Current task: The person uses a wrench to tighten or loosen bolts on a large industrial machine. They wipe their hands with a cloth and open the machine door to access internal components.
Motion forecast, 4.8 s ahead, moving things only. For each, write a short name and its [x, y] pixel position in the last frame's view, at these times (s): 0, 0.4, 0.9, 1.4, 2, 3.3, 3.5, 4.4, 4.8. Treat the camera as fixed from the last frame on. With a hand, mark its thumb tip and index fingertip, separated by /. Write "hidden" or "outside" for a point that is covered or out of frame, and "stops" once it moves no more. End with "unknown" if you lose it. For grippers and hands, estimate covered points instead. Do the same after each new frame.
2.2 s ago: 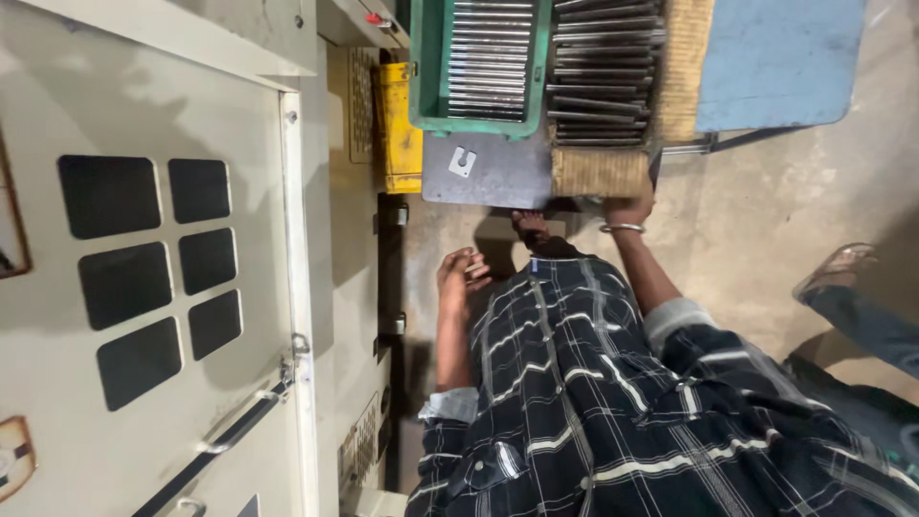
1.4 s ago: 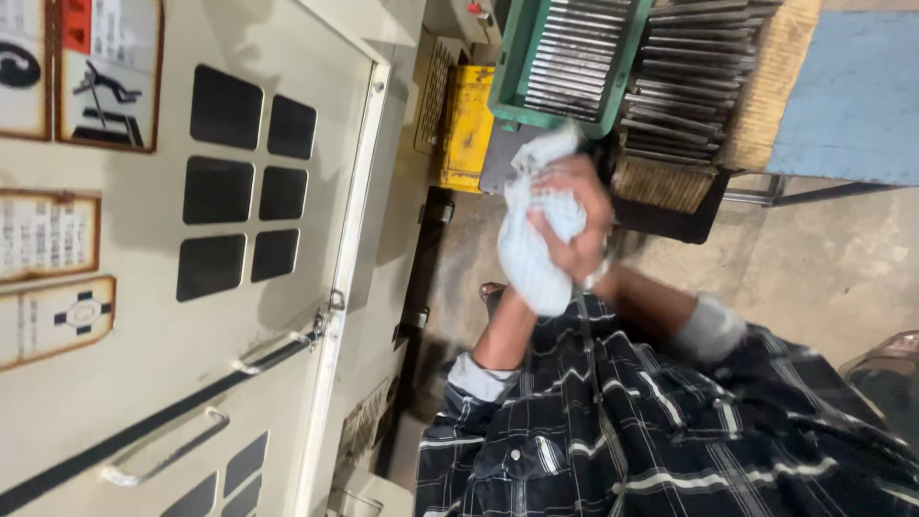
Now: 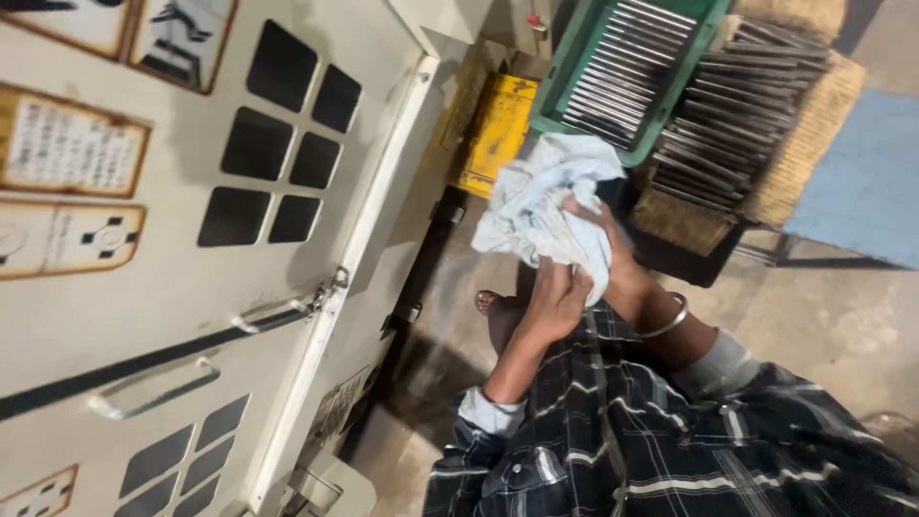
light blue cloth rag: [549, 205] [572, 235] [402, 252] [539, 314] [685, 280] [728, 273] [750, 266] [671, 424] [671, 424]
left hand: [592, 265]/[582, 234] [496, 264]/[515, 247] [419, 245]/[430, 232] [547, 295]/[550, 281] [531, 282]/[530, 276] [545, 285]/[544, 281] [543, 283]/[543, 278] [434, 388]/[393, 401] [435, 319]/[416, 309]
right hand: [595, 200]/[555, 201] [576, 216]/[565, 206] [463, 295]/[461, 271] [566, 308]/[577, 280] [684, 259]/[719, 254] [748, 239]/[769, 232] [741, 232]/[801, 239] [467, 352]/[437, 309] [460, 313]/[437, 299]

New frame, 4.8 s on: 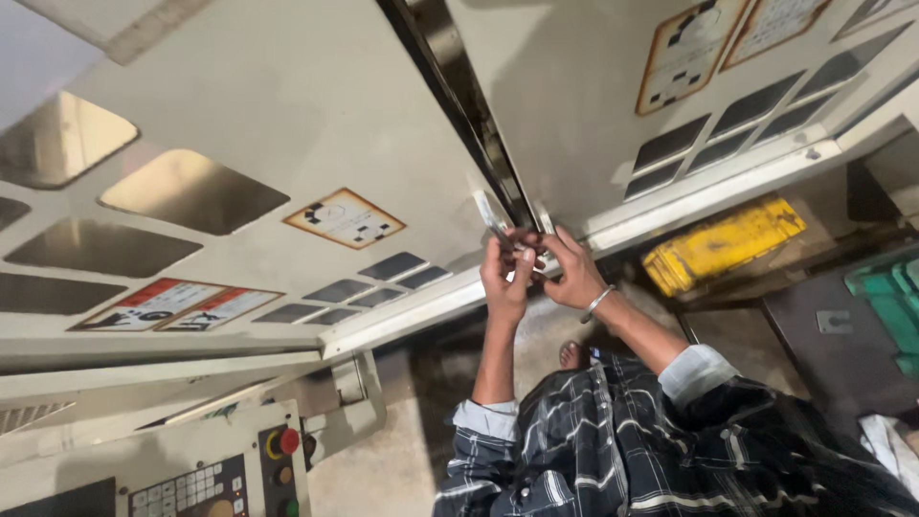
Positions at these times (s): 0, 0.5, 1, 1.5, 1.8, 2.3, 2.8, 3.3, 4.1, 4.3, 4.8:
left hand: [529, 251]/[518, 231] [514, 247]/[507, 247] [511, 263]/[499, 258] [523, 274]/[511, 269] [528, 273]/[515, 266] [525, 264]/[510, 256] [525, 263]/[511, 254] [523, 268]/[508, 260] [517, 280]/[503, 271] stops
right hand: [540, 272]/[536, 242] [522, 269]/[525, 256] [512, 276]/[513, 268] [527, 286]/[525, 276] [529, 285]/[527, 275] [526, 278]/[525, 267] [528, 278]/[528, 267] [525, 282]/[525, 272] [521, 294]/[520, 277] stops

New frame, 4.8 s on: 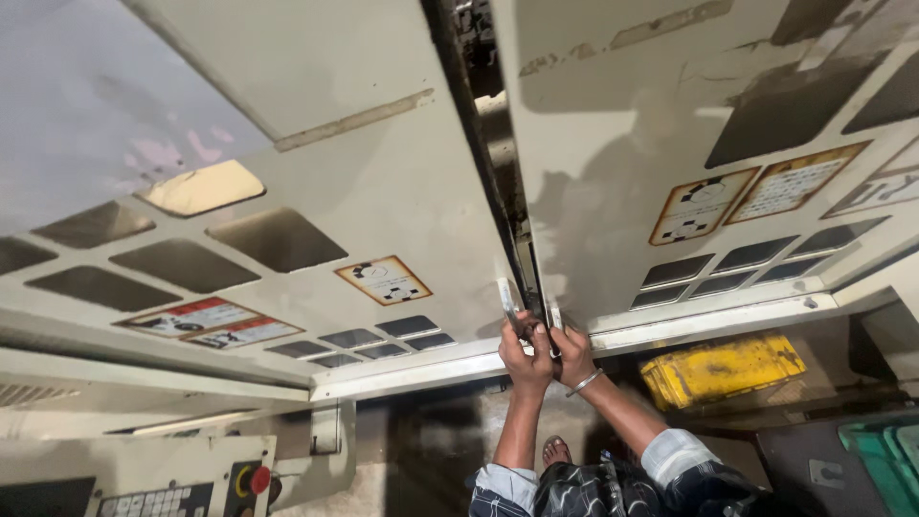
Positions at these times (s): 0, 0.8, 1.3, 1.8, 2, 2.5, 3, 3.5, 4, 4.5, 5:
left hand: [540, 325]/[527, 313] [534, 341]/[519, 323] [529, 352]/[514, 335] [511, 362]/[493, 347] [506, 360]/[488, 346] [508, 358]/[491, 345] [509, 341]/[493, 326] [512, 337]/[496, 321] [518, 338]/[502, 322] [519, 336]/[503, 320] [519, 325]/[502, 309]
right hand: [535, 342]/[538, 327] [527, 346]/[537, 339] [522, 358]/[533, 348] [505, 371]/[514, 366] [499, 374]/[508, 364] [505, 374]/[515, 364] [505, 356]/[516, 346] [507, 348]/[517, 342] [514, 348]/[517, 334] [515, 348]/[521, 334] [514, 337]/[522, 327]

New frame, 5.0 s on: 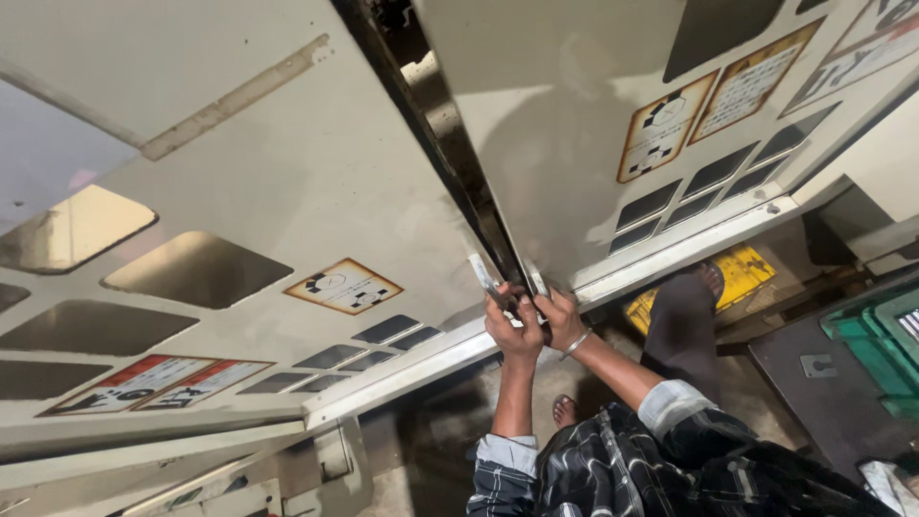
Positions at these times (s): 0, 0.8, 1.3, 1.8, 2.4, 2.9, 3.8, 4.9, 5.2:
right hand: [521, 309]/[527, 297] [516, 305]/[517, 291] [518, 305]/[521, 296] [525, 309]/[524, 299] [523, 310]/[520, 288] [558, 278]/[551, 281] [536, 273]/[523, 286] stops

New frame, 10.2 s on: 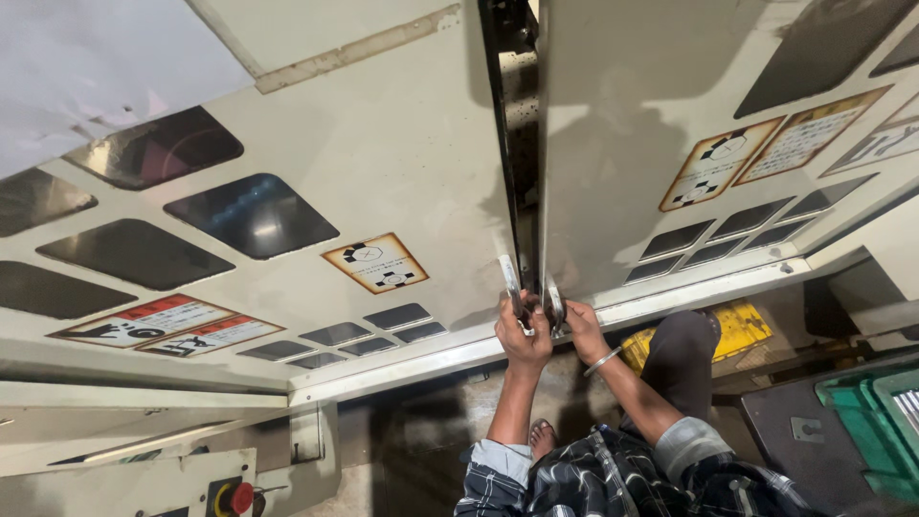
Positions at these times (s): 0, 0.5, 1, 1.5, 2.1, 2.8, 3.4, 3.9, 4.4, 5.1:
left hand: [537, 307]/[522, 292] [536, 304]/[521, 287] [537, 292]/[522, 275] [542, 281]/[526, 262] [544, 279]/[527, 260] [537, 283]/[519, 262] [526, 280]/[508, 259] [462, 304]/[440, 277] [594, 409]/[598, 402] outside
right hand: [555, 299]/[539, 302] [555, 296]/[539, 301] [554, 284]/[541, 292] [561, 276]/[545, 279] [562, 275]/[547, 278] [556, 280]/[543, 285] [549, 273]/[533, 278] [514, 289]/[503, 290] [737, 440]/[739, 438] [811, 506]/[856, 502]

